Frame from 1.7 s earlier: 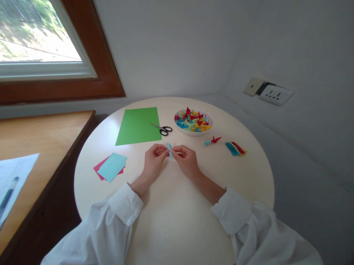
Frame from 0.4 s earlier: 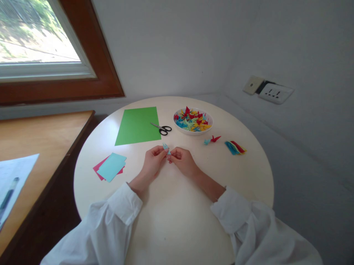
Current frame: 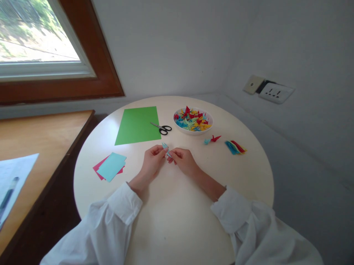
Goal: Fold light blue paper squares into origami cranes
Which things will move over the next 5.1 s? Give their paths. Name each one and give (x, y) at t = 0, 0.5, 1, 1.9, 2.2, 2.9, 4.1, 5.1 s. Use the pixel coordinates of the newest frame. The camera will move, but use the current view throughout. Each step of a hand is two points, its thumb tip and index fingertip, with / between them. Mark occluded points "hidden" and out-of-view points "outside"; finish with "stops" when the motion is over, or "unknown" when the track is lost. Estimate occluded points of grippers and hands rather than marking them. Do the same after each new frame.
left hand: (170, 148)/(168, 152) (170, 149)/(168, 153) (168, 148)/(167, 152) (165, 147)/(164, 151) (164, 147)/(164, 149) (161, 145)/(161, 146) (168, 149)/(167, 150) (167, 153)/(169, 150)
right hand: (168, 152)/(167, 159) (168, 156)/(168, 162) (167, 156)/(168, 162) (167, 157)/(168, 163) (167, 157)/(168, 163) (166, 158)/(168, 164) (173, 149)/(171, 149) (171, 154)/(168, 152)

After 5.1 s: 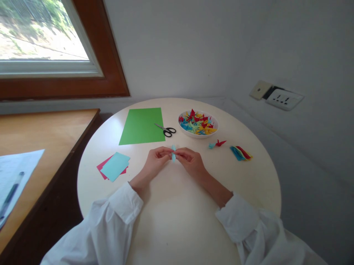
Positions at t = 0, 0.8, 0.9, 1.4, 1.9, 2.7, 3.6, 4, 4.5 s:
right hand: (176, 156)/(173, 154) (175, 156)/(175, 155) (175, 156)/(175, 154) (175, 155)/(176, 155) (175, 154)/(180, 150) (177, 153)/(178, 148) (172, 158)/(176, 156) stops

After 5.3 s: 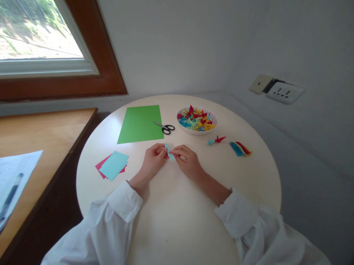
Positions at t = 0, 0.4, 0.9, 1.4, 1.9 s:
left hand: (168, 149)/(168, 149) (169, 152)/(169, 150) (174, 155)/(171, 152) stops

